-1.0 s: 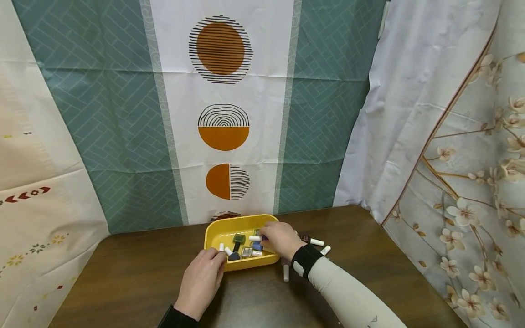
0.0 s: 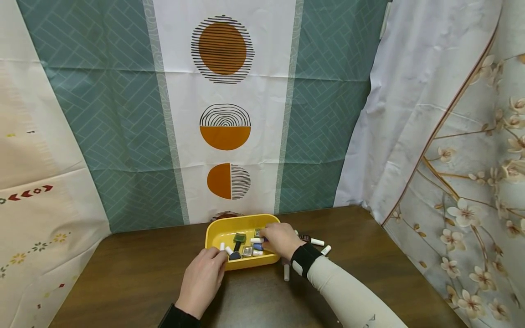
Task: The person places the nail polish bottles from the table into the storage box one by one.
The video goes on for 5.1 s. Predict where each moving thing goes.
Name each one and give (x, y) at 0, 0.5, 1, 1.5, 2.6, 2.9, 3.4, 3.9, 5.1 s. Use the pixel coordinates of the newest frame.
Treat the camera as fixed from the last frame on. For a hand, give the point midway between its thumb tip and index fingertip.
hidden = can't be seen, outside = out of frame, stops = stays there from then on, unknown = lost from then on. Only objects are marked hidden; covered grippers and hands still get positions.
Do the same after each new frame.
right hand: (259, 244) (259, 240) (277, 244) (283, 261) (282, 271) (281, 268) (279, 268) (279, 267) (283, 275)

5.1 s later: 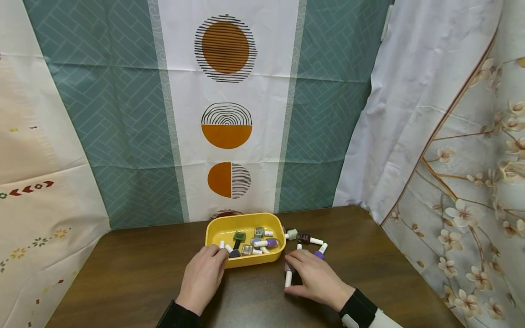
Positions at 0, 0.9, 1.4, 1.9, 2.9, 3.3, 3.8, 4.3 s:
mauve nail polish bottle with white cap: (289, 274) (296, 258) (282, 245) (274, 236) (268, 234) (265, 236) stops
right hand: (283, 274) (290, 259) (276, 245) (267, 237) (262, 239) stops

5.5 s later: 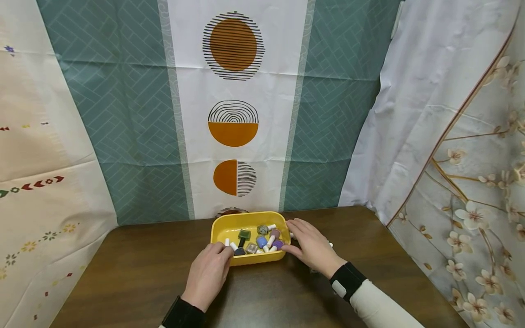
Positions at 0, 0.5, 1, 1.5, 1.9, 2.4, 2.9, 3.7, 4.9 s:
deep purple nail polish bottle with white cap: hidden hidden (322, 257) (322, 257) (322, 257) (323, 258) (324, 260) (324, 262) (316, 245)
right hand: (282, 237) (294, 247) (310, 256) (318, 259) (318, 262) (320, 262) (319, 263) (320, 264) (311, 248)

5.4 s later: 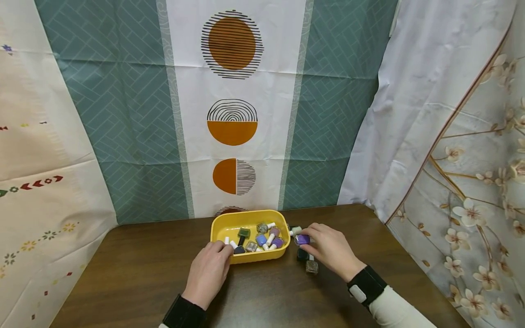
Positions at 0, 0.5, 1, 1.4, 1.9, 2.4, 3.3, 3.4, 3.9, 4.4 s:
deep purple nail polish bottle with white cap: (304, 240) (293, 237) (281, 236) (276, 237) (268, 237) (265, 238) (263, 240) (263, 240) (262, 241) (268, 243)
right hand: (299, 243) (288, 241) (276, 240) (270, 240) (263, 241) (259, 242) (258, 244) (258, 244) (259, 241) (267, 235)

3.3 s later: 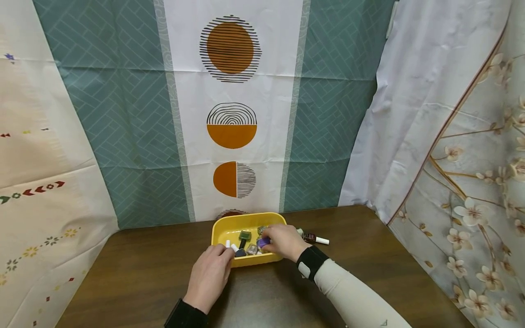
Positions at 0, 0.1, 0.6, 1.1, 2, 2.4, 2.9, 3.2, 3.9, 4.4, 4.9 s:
right hand: (259, 247) (259, 247) (260, 244) (268, 237) (297, 247) (303, 255) (305, 262) stops

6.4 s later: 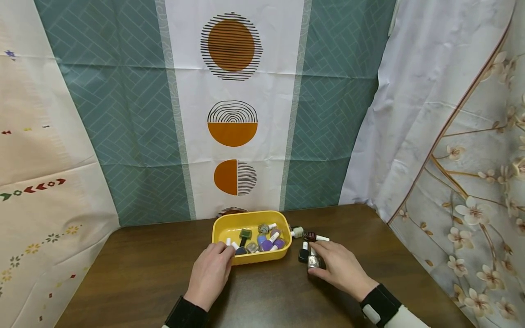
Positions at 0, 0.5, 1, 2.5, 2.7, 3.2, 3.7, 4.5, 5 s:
silver glitter nail polish bottle: (313, 260) (308, 252) (297, 243) (272, 235) (270, 235) (269, 235) (270, 236) (274, 237) (278, 239)
right hand: (307, 258) (302, 251) (291, 242) (265, 236) (264, 236) (264, 236) (265, 237) (266, 238) (274, 235)

